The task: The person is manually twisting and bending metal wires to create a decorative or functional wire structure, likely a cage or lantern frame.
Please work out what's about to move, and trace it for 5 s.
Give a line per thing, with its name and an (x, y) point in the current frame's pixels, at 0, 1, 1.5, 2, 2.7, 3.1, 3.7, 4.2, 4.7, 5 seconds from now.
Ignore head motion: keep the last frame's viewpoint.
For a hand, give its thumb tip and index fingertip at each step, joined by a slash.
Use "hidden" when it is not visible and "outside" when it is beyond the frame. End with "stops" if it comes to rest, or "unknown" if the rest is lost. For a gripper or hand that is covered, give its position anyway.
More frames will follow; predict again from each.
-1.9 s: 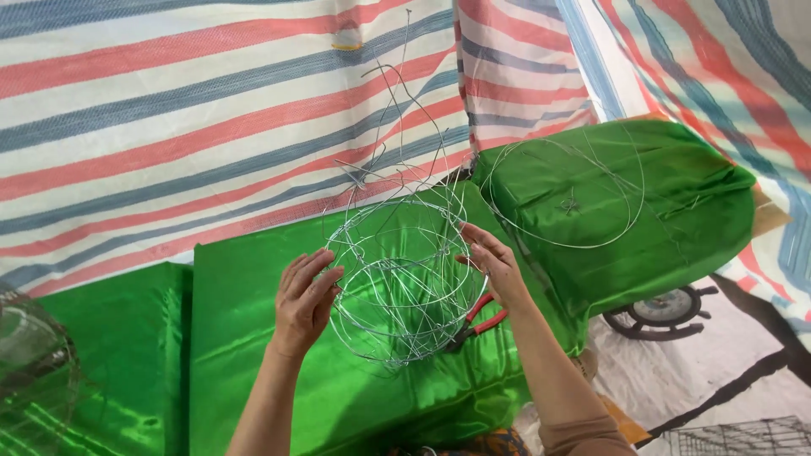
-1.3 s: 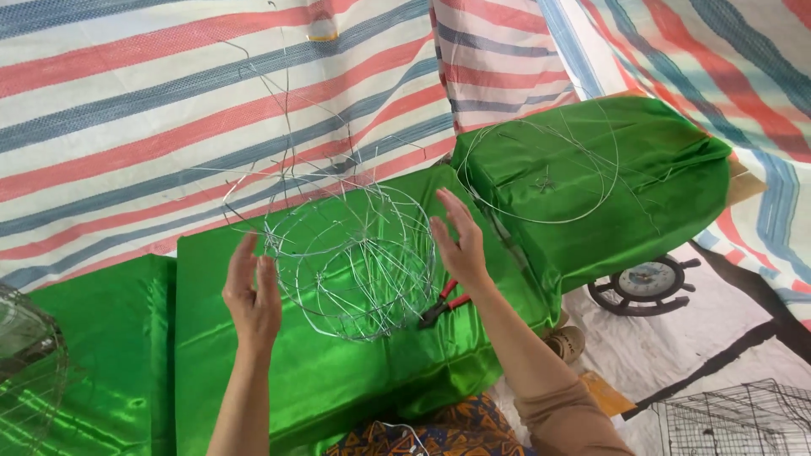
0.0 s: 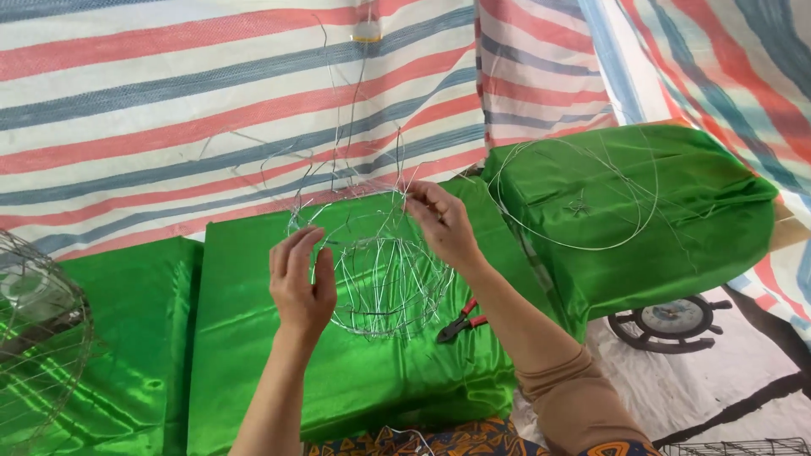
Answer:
round silver wire cage frame: (375, 260) (377, 262) (372, 264) (354, 259) (360, 262) (359, 262) (365, 263) (381, 260) (367, 259) (368, 263)
left hand: (325, 249)/(322, 231) (351, 215)/(356, 210) (336, 222)/(354, 211) (262, 246)/(262, 246) (356, 244)/(350, 243) (363, 249)/(363, 245) (358, 238)/(367, 255) (381, 256)/(370, 270) (366, 253)/(371, 253) (347, 255)/(364, 246)
right hand: (408, 203)/(402, 191) (405, 186)/(398, 178) (392, 204)/(394, 195) (384, 219)/(382, 216) (322, 234)/(335, 233) (325, 194)/(325, 212) (338, 144)/(322, 160) (313, 165)/(294, 182) (334, 200)/(309, 171) (365, 249)/(365, 247)

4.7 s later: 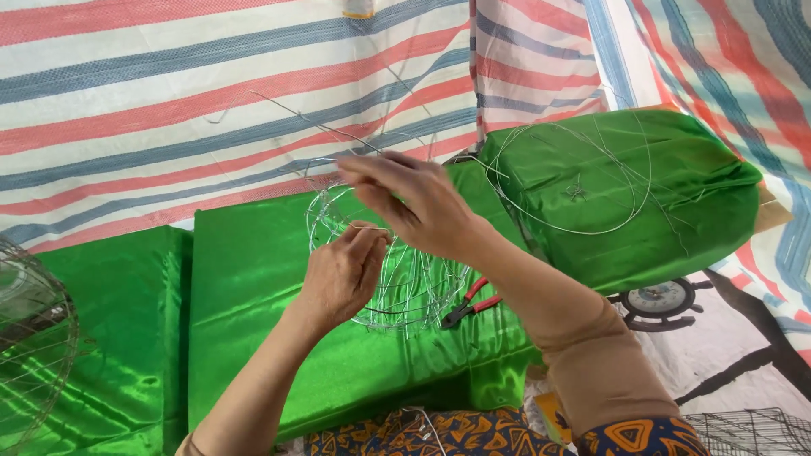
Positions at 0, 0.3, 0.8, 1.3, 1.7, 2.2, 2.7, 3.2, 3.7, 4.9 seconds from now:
round silver wire cage frame: (387, 250) (385, 253) (386, 255) (385, 255) (372, 258) (369, 263) (370, 266) (374, 258) (376, 259) (378, 270)
left hand: (381, 243)/(385, 243) (362, 245)/(379, 236) (363, 234)/(365, 247) (355, 239)/(352, 248) (362, 264)/(350, 259) (340, 256)/(347, 255) (354, 251)/(365, 266) (349, 258)/(359, 258) (346, 250)/(362, 256) (383, 261)/(372, 253)
right hand: (359, 186)/(332, 154) (382, 239)/(382, 236) (373, 252)/(391, 254) (378, 256)/(388, 254) (360, 232)/(341, 211) (344, 242)/(337, 247) (343, 256)/(342, 261) (334, 261)/(332, 258) (327, 253)/(329, 251) (354, 174)/(373, 228)

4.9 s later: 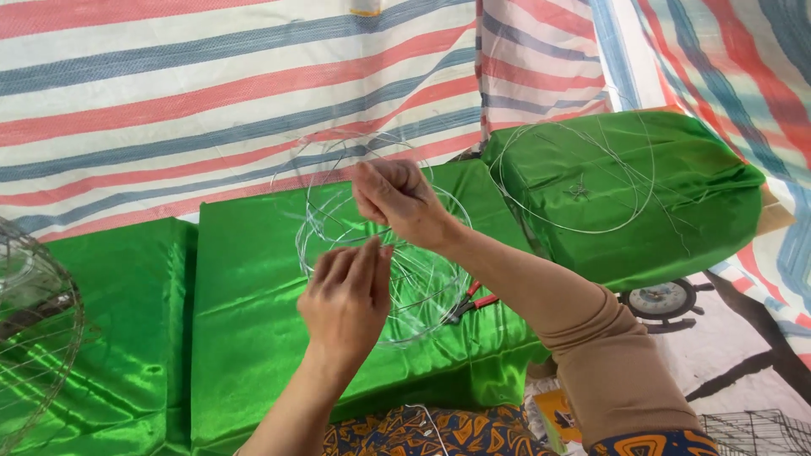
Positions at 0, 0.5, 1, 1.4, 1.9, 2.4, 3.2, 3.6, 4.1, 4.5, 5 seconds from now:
round silver wire cage frame: (383, 256) (392, 253) (381, 251) (381, 250) (380, 240) (379, 241) (377, 244) (381, 243) (387, 240) (395, 233) (377, 238)
left hand: (388, 248)/(378, 240) (417, 231)/(414, 230) (413, 242)/(422, 228) (412, 233)/(415, 230) (424, 223)/(420, 240) (410, 214)/(405, 215) (413, 210)/(413, 198) (417, 209)/(411, 202) (410, 207)/(399, 190) (422, 220)/(419, 214) (396, 224)/(386, 195)
right hand: (362, 159)/(379, 214) (468, 153)/(456, 206) (486, 182)/(468, 232) (471, 190)/(459, 227) (480, 169)/(470, 209) (450, 142)/(426, 182) (447, 125)/(417, 156) (408, 139)/(398, 174) (408, 148)/(388, 151) (393, 144)/(371, 139) (422, 169)/(416, 90)

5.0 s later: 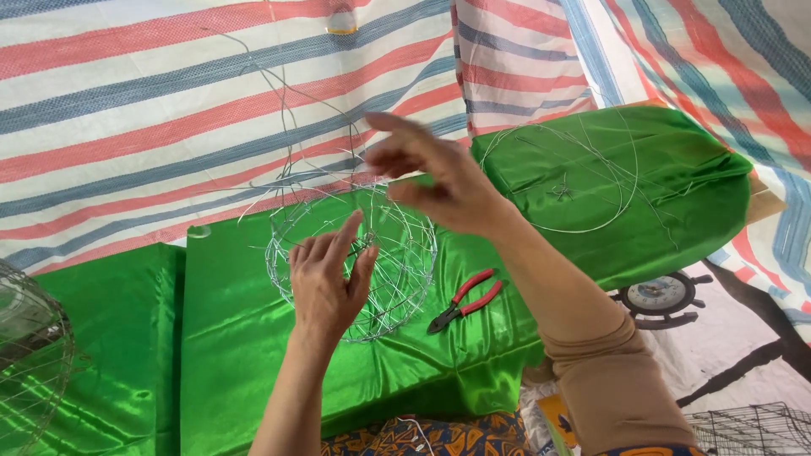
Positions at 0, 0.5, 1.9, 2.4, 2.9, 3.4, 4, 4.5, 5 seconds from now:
round silver wire cage frame: (352, 261) (342, 265) (323, 288) (317, 289) (318, 288) (321, 285) (327, 294) (320, 297) (317, 299)
left hand: (370, 246)/(358, 217) (242, 290)/(202, 271) (316, 268)/(305, 264) (311, 274)/(300, 271) (325, 276)/(318, 272) (338, 285)/(324, 279) (285, 292)/(283, 278) (288, 309)/(248, 293) (265, 289)/(255, 269)
right hand: (383, 192)/(370, 115) (387, 227)/(380, 209) (353, 249)/(348, 247) (377, 210)/(378, 207) (377, 190)/(385, 211) (380, 189)/(347, 188) (355, 237)/(347, 229) (356, 240)/(347, 233) (349, 240)/(345, 228)

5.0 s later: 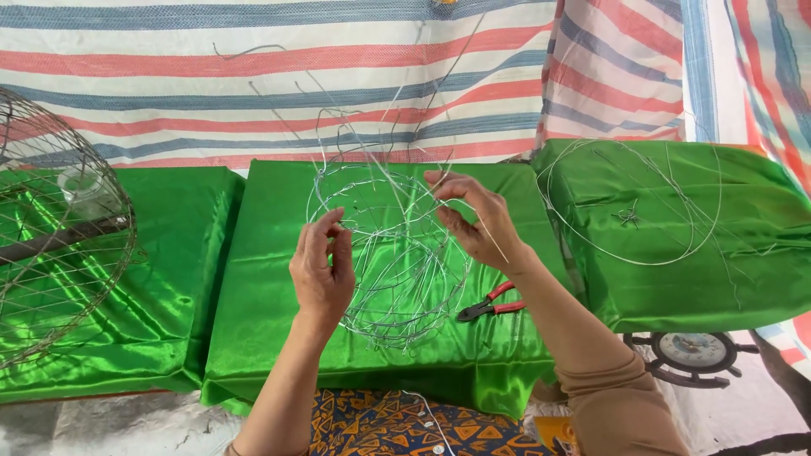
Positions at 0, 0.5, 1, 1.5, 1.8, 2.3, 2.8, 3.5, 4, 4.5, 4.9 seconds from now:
round silver wire cage frame: (389, 253) (385, 249) (391, 253) (398, 251) (398, 256) (380, 257) (371, 262) stops
left hand: (343, 229)/(340, 208) (341, 225)/(350, 208) (339, 224)/(346, 219) (402, 240)/(382, 208) (378, 224)/(368, 224) (428, 265)/(438, 241) (409, 236)/(403, 226) (395, 234)/(390, 244) (402, 225)/(401, 208) (394, 224)/(399, 224) (381, 233)/(390, 223)
right hand: (435, 206)/(435, 193) (410, 232)/(422, 181) (413, 226)/(420, 182) (404, 242)/(432, 180) (433, 206)/(431, 170) (410, 227)/(403, 214) (432, 187)/(416, 177) (394, 213)/(391, 206) (409, 185)/(397, 153) (418, 189)/(411, 178) (423, 184)/(409, 134)

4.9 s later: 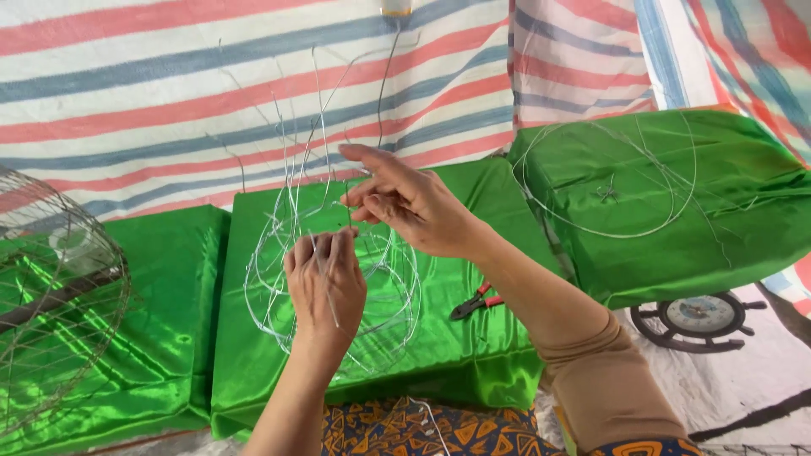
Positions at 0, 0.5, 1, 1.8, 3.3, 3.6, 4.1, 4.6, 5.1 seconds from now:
round silver wire cage frame: (333, 276) (318, 283) (292, 299) (299, 284) (294, 283) (311, 278) (314, 286) (321, 275) (321, 280)
left hand: (346, 246)/(354, 235) (325, 244)/(325, 243) (237, 286)/(250, 310) (308, 259)/(311, 271) (289, 274)/(293, 278) (341, 257)/(336, 263) (331, 260)/(324, 266) (329, 264)/(323, 270) (335, 267)/(329, 271)
right hand: (363, 195)/(342, 149) (362, 243)/(371, 176) (355, 274)/(340, 229) (388, 251)/(380, 217) (360, 252)/(354, 221) (391, 243)/(390, 219) (324, 241)/(305, 221) (383, 209)/(376, 203) (378, 213)/(369, 196)

